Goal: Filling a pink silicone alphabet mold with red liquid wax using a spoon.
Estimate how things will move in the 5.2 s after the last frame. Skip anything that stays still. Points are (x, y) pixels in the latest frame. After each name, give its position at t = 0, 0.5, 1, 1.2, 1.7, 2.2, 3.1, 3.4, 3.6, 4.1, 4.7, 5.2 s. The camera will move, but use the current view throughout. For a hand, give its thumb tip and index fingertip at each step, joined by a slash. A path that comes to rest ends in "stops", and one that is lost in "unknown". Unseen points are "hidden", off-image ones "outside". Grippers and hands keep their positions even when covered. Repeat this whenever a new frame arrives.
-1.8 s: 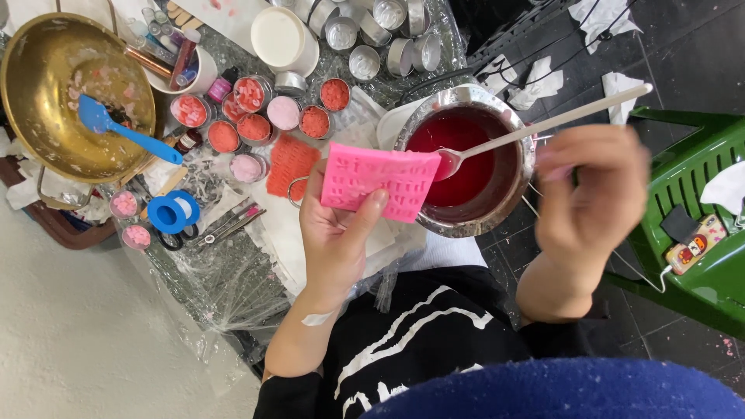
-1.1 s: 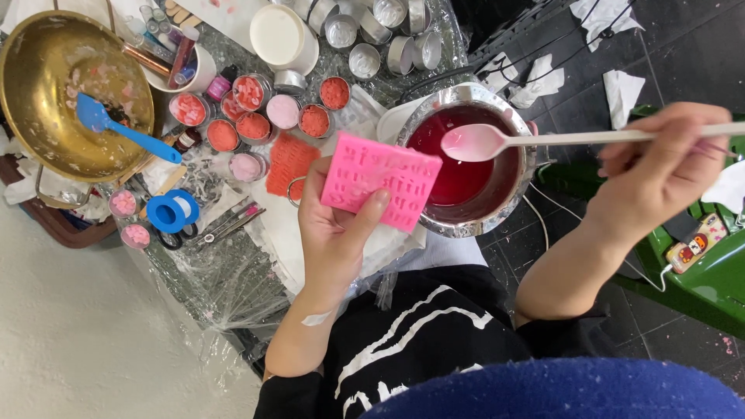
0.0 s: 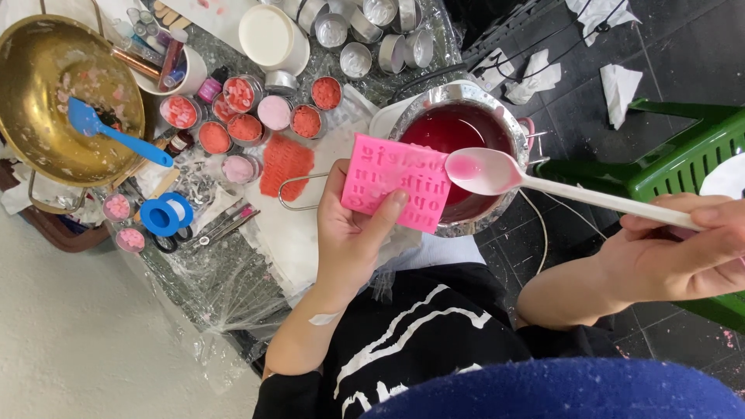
pink silicone alphabet mold: (396, 182) (397, 183) (398, 184) (398, 185) (398, 188) (400, 190) stops
long white plastic spoon: (588, 197) (587, 203) (586, 212) (586, 215) (587, 218) (597, 218) (602, 226) (602, 225) (604, 221) (607, 211) (541, 141) (541, 141)
small pink tweezers: (678, 233) (672, 245) hidden hidden hidden hidden (743, 279) (744, 276) (744, 274) outside outside (499, 185)
right hand: (736, 242)/(697, 211) (741, 257)/(699, 222) outside/(708, 235) outside/(708, 237) outside/(708, 244) outside/(724, 239) outside/(714, 235) outside/(714, 234) outside/(718, 234) outside/(721, 217) (683, 151)/(724, 144) (480, 173)/(475, 168)

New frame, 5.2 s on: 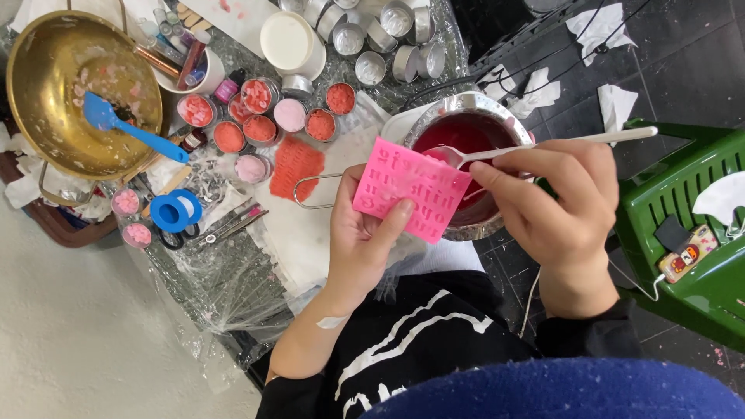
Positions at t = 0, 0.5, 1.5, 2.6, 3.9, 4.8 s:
long white plastic spoon: (541, 147) (541, 147) (541, 147) (541, 147) (585, 152) (615, 203)
small pink tweezers: (503, 183) (508, 182) (504, 185) (506, 180) (657, 173) hidden
left hand: (405, 204)/(388, 175) (407, 203)/(389, 175) (406, 204)/(387, 175) (405, 204)/(387, 177) (402, 202)/(386, 166) (411, 204)/(376, 151)
right hand: (486, 172)/(481, 166) (481, 174)/(478, 171) (484, 185)/(480, 182) (492, 175)/(492, 177) (700, 131)/(666, 145) outside/(709, 232)

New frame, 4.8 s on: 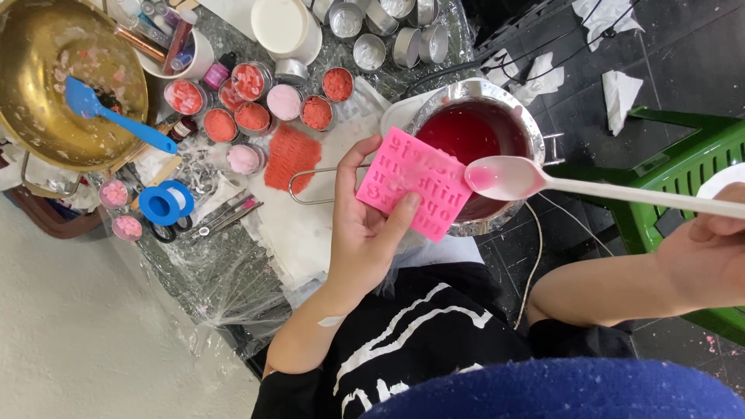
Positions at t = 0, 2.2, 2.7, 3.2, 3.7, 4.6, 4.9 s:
pink silicone alphabet mold: (417, 184) (432, 188) (434, 189) (446, 191) (442, 183) (429, 183) (432, 189)
long white plastic spoon: (617, 194) (616, 172) (582, 147) (583, 149) (564, 137) (621, 164) (616, 162)
small pink tweezers: hidden hidden (697, 149) (692, 151) (676, 137) (729, 191) (729, 192)
left hand: (413, 196)/(377, 139) (413, 204)/(397, 148) (419, 205)/(408, 160) (441, 210)/(432, 169) (432, 205)/(424, 160) (418, 199)/(403, 148) (423, 204)/(410, 153)
right hand: outside/(712, 227) outside/(710, 195) (668, 124)/(650, 143) (662, 126)/(646, 148) (644, 116)/(658, 108) outside/(706, 193) outside/(700, 192)

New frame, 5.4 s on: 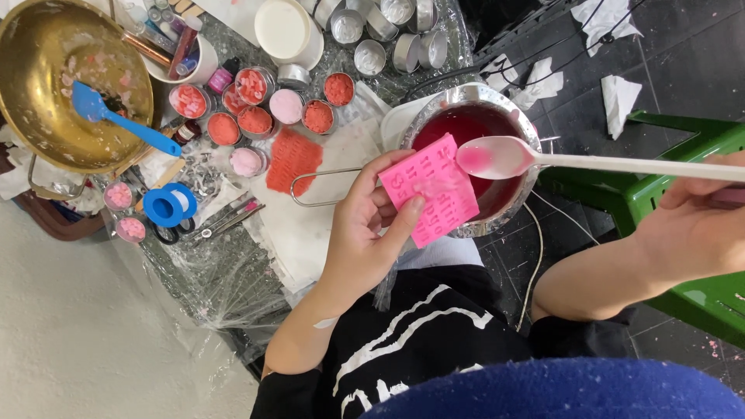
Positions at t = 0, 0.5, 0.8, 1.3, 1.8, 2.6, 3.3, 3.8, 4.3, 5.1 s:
long white plastic spoon: (611, 164) (613, 165) (614, 169) (619, 168) (614, 163) (549, 134) (549, 134) (549, 134) (549, 134) (619, 168)
small pink tweezers: (729, 196) (731, 196) hidden hidden hidden hidden (514, 165) (515, 165) (606, 177) (713, 190)
right hand: outside/(697, 190) outside/(704, 191) outside/(711, 204) outside/(721, 200) outside/(704, 191) (712, 154)/(690, 155) (507, 170)/(500, 163) (499, 170)/(491, 163) (676, 118)/(668, 141) outside/(682, 188)

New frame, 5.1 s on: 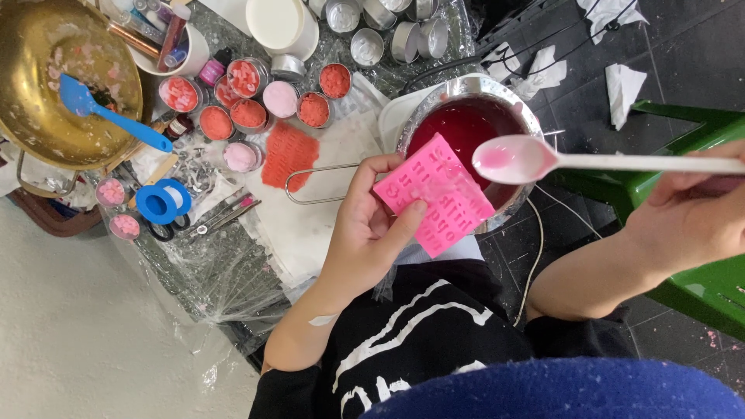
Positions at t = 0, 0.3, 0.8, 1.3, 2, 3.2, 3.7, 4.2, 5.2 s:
pink silicone alphabet mold: (434, 194) (440, 197) (441, 199) (442, 198) (445, 200) (448, 203) (448, 203) (443, 204) (443, 206)
long white plastic spoon: (623, 163) (611, 180) (612, 188) (615, 189) (620, 189) hidden hidden (598, 132) (625, 155)
small pink tweezers: (717, 186) (710, 207) (722, 218) hidden hidden hidden hidden (694, 120) hidden
left hand: (422, 206)/(411, 164) (426, 210)/(415, 169) (427, 212)/(415, 170) (429, 213)/(417, 172) (432, 215)/(420, 173) (435, 214)/(426, 173) (434, 214)/(425, 173) stops
right hand: outside/(686, 183) outside/(712, 184) outside/(685, 207) outside/(692, 214) outside/(711, 213) unknown

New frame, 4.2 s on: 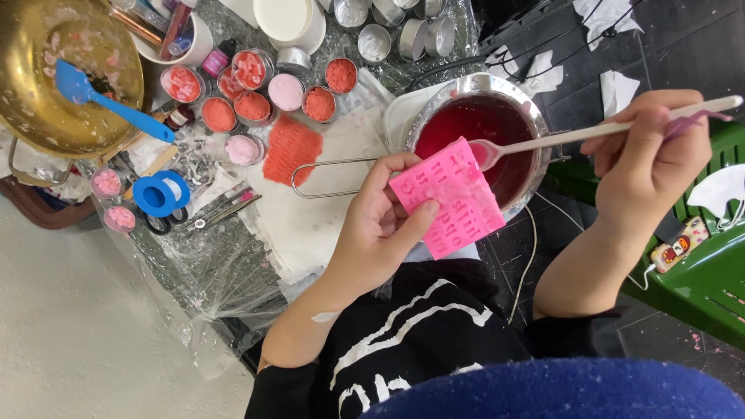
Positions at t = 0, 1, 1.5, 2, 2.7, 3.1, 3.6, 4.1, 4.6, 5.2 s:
long white plastic spoon: (600, 130) (622, 155) (624, 161) (625, 170) (631, 178) (632, 160) (614, 159) (609, 156) (590, 152) (609, 151)
small pink tweezers: (689, 122) hidden hidden hidden hidden hidden hidden (724, 163) (664, 152) (697, 180)
right hand: (658, 104)/(627, 126) outside/(694, 176) (744, 164)/(697, 183) outside/(710, 194) outside/(726, 199) outside/(708, 194) (740, 157)/(678, 168) (706, 151)/(667, 154) (630, 126)/(609, 148) (731, 143)/(683, 147)

